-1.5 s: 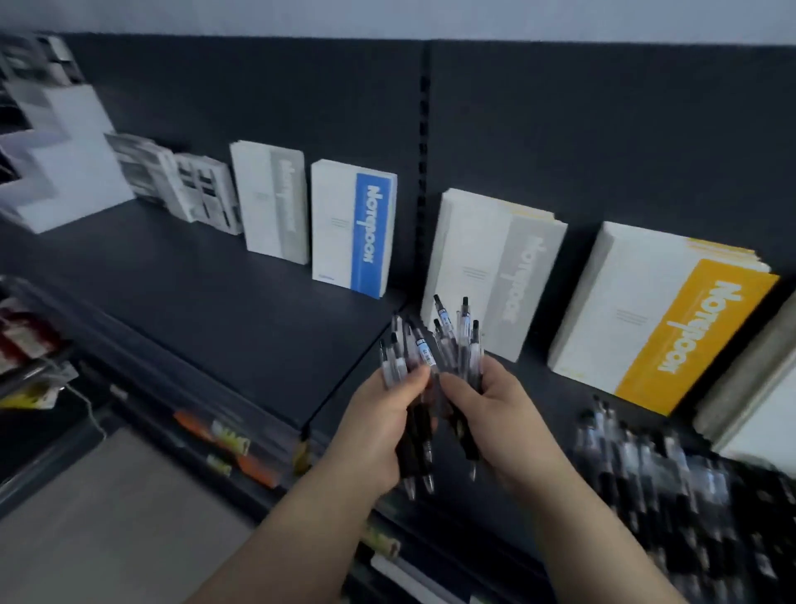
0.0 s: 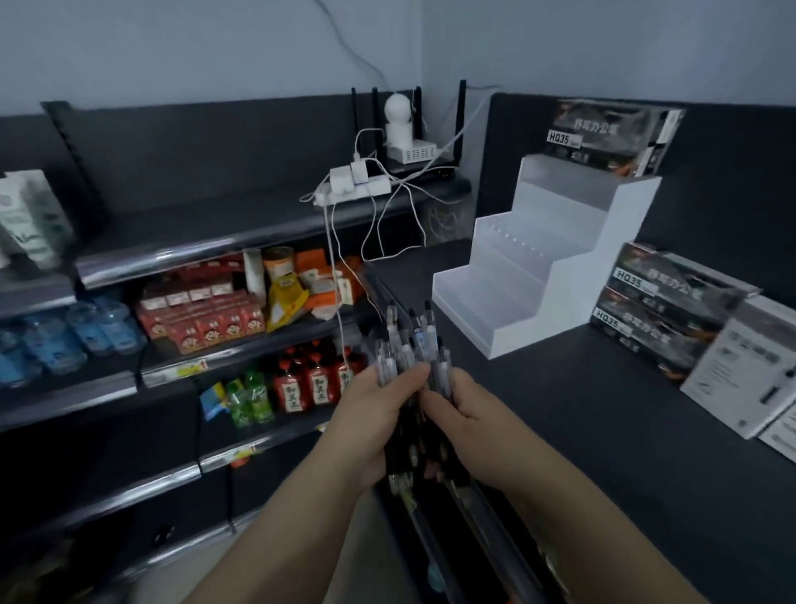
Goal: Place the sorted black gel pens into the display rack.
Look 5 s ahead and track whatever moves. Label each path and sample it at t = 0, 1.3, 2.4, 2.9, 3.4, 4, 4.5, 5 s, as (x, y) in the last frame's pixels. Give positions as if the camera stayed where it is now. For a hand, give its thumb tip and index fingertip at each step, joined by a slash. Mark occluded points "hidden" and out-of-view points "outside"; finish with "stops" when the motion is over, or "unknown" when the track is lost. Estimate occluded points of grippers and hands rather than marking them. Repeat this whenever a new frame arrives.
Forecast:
first bunch of black gel pens: (413, 392) (437, 226) (450, 206) stops
black gel pen: hidden (494, 225) (521, 196) (518, 199) (511, 195) (512, 194) (497, 181) (497, 181)
black gel pen: hidden hidden hidden hidden hidden hidden (457, 205) (515, 163)
left hand: (428, 365)/(443, 366) (455, 213)/(458, 211) (464, 198)/(469, 195) (465, 200)/(469, 197) (468, 197)/(472, 194) (470, 201)/(475, 197) (462, 205)/(470, 201) (468, 201)/(470, 199)
right hand: (419, 379)/(416, 394) (496, 201)/(483, 199) (517, 182)/(522, 191) (516, 185)/(519, 194) (526, 164)/(522, 170) (519, 164)/(527, 168) (470, 181)/(469, 185) (531, 140)/(532, 132)

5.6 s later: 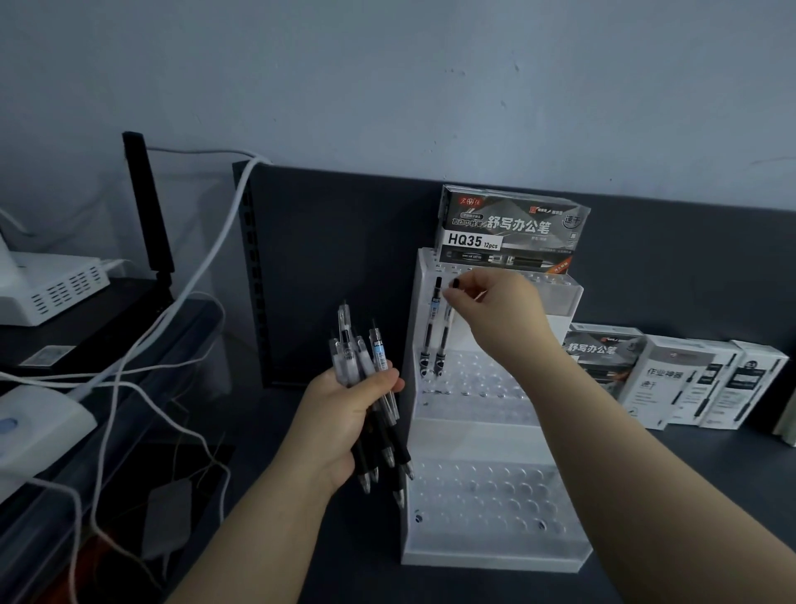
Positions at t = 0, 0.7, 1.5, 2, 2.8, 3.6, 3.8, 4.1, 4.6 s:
first bunch of black gel pens: (369, 401) (397, 407) (383, 396) (388, 390) (412, 363) (407, 364) (408, 364) (408, 370) (430, 371)
black gel pen: hidden (420, 405) (466, 319) (464, 325) stops
black gel pen: hidden hidden hidden hidden (496, 349) (480, 323) stops
left hand: (396, 370)/(397, 366) (432, 382)/(436, 369) (408, 358)/(425, 366) (415, 353)/(430, 363) (444, 331)/(446, 329) (431, 340)/(433, 343) (434, 342)/(435, 343) (436, 347)/(436, 345) (461, 341)/(466, 339)
right hand: (446, 285)/(448, 290) (403, 351)/(407, 359) (474, 286)/(469, 288) (473, 303)/(478, 302) (493, 314)/(487, 299) (490, 305)/(484, 292) (487, 318)/(485, 312) (477, 321)/(482, 342) (450, 369)/(448, 372)

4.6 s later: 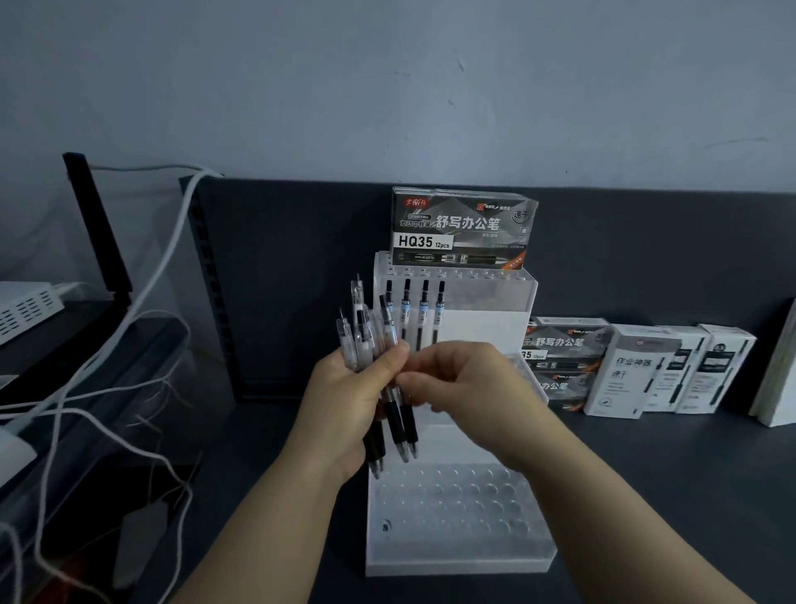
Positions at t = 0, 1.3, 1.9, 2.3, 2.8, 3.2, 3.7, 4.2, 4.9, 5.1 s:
first bunch of black gel pens: (377, 377) (365, 380) (412, 379) (399, 392) (386, 393) (414, 389) (456, 386) (417, 386) (449, 386) (479, 395)
black gel pen: (399, 376) (454, 330) stops
black gel pen: hidden hidden (428, 379) (494, 291) (470, 330) (476, 325) stops
black gel pen: hidden hidden hidden hidden hidden hidden (475, 390) (504, 311) (509, 320) (509, 320)
left hand: (406, 344)/(412, 343) (389, 342)/(392, 355) (448, 342)/(444, 338) (414, 328)/(421, 363) (374, 330)/(399, 364) (414, 325)/(436, 349) (454, 327)/(481, 342) (421, 340)/(445, 349) (458, 354)/(485, 355) (495, 361)/(520, 375)
right hand: (394, 374)/(393, 377) (447, 339)/(455, 338) (418, 388)/(424, 386) (489, 300)/(479, 294) (472, 339)/(465, 342) (459, 346)/(469, 350) (463, 372)/(457, 384) (496, 302)/(502, 311) (485, 328)/(483, 344) (485, 341)/(491, 358)

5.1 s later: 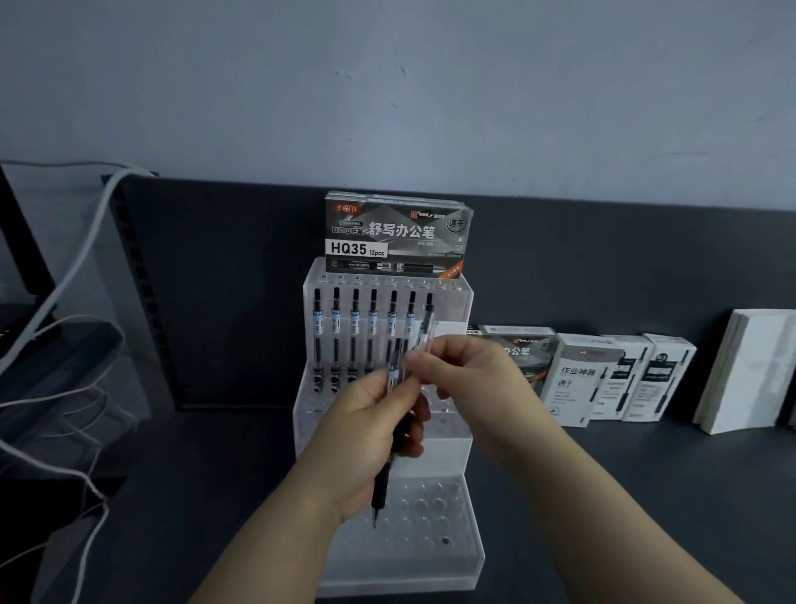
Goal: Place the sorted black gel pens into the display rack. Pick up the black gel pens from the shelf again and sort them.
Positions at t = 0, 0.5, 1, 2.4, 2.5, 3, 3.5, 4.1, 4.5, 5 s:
black gel pen: (412, 380) (455, 327) (441, 340) stops
black gel pen: hidden (385, 411) (370, 404) (465, 337) (461, 340) (462, 341) hidden hidden hidden hidden
left hand: (415, 376)/(439, 390) (388, 352)/(413, 351) (355, 347)/(368, 363) (429, 402)/(435, 396) (429, 402)/(433, 396) (429, 398)/(430, 389) (776, 501)/(754, 464) outside outside outside
right hand: (406, 354)/(410, 373) (460, 307)/(451, 312) (443, 329)/(440, 339) (459, 338)/(455, 334) (458, 341)/(462, 330) (459, 346)/(464, 333) outside/(793, 446) outside outside outside

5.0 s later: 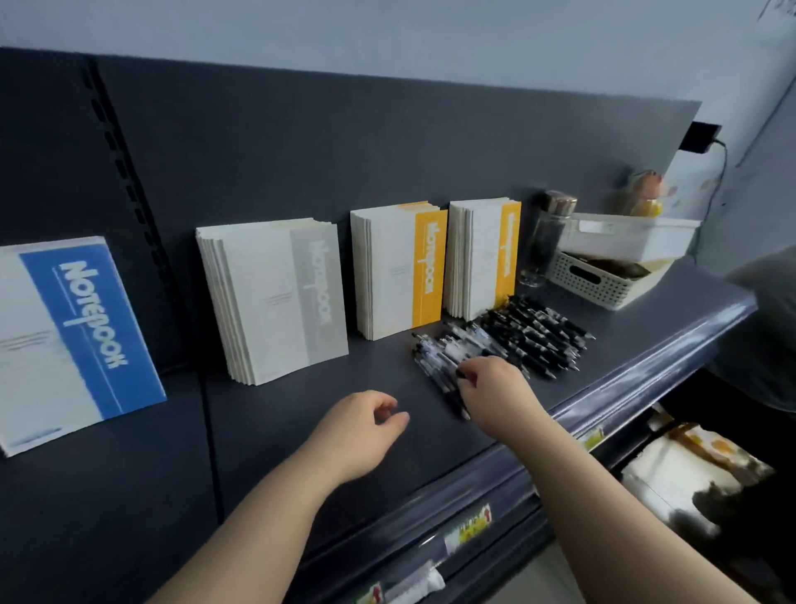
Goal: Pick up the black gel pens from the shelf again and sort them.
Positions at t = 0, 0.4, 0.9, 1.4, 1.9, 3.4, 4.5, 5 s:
second bunch of black gel pens: (448, 367) (463, 371) (455, 374) (445, 372) (411, 366) hidden hidden hidden
left hand: (406, 413)/(397, 396) (449, 355)/(443, 370) (440, 382)/(439, 383) (429, 364)/(432, 364) (401, 352)/(398, 345) unknown
right hand: (466, 379)/(465, 396) (476, 359)/(480, 355) (467, 365)/(474, 354) (461, 351)/(465, 343) (415, 350)/(416, 349) unknown

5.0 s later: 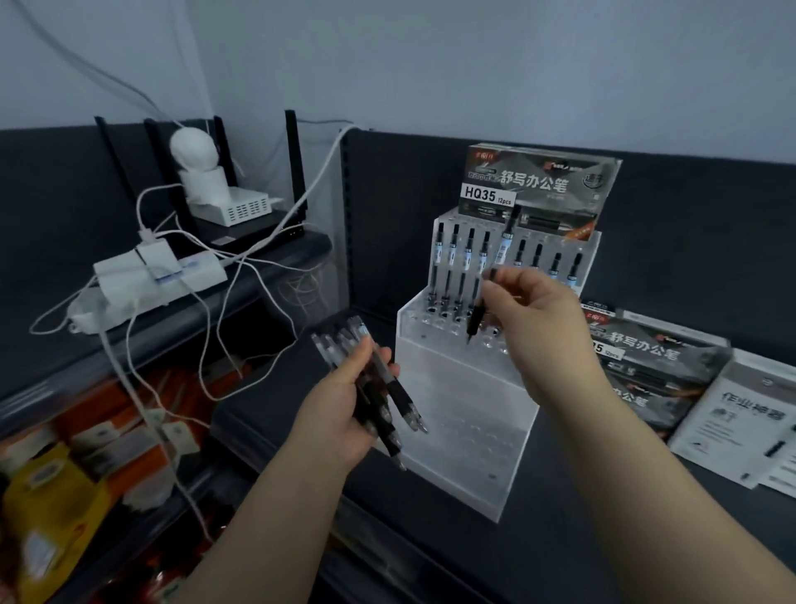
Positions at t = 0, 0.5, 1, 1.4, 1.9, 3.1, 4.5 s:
second bunch of black gel pens: (371, 389) (340, 334) (342, 316) (348, 318) (346, 315) (345, 310) (356, 313)
black gel pen: (493, 274) (440, 254) (435, 277) (420, 269) stops
black gel pen: hidden hidden hidden (360, 316) (379, 311) (432, 275) (447, 282)
left hand: (375, 338)/(390, 347) (357, 297)/(367, 303) (359, 284)/(373, 291) (365, 291)/(384, 293) (369, 295)/(383, 294) (370, 289)/(375, 286) (386, 290)/(385, 288)
right hand: (487, 280)/(480, 277) (436, 254)/(440, 245) (429, 279)/(435, 282) (347, 307)/(363, 307) (379, 306)/(371, 308) (429, 274)/(437, 281) (457, 286)/(460, 300)

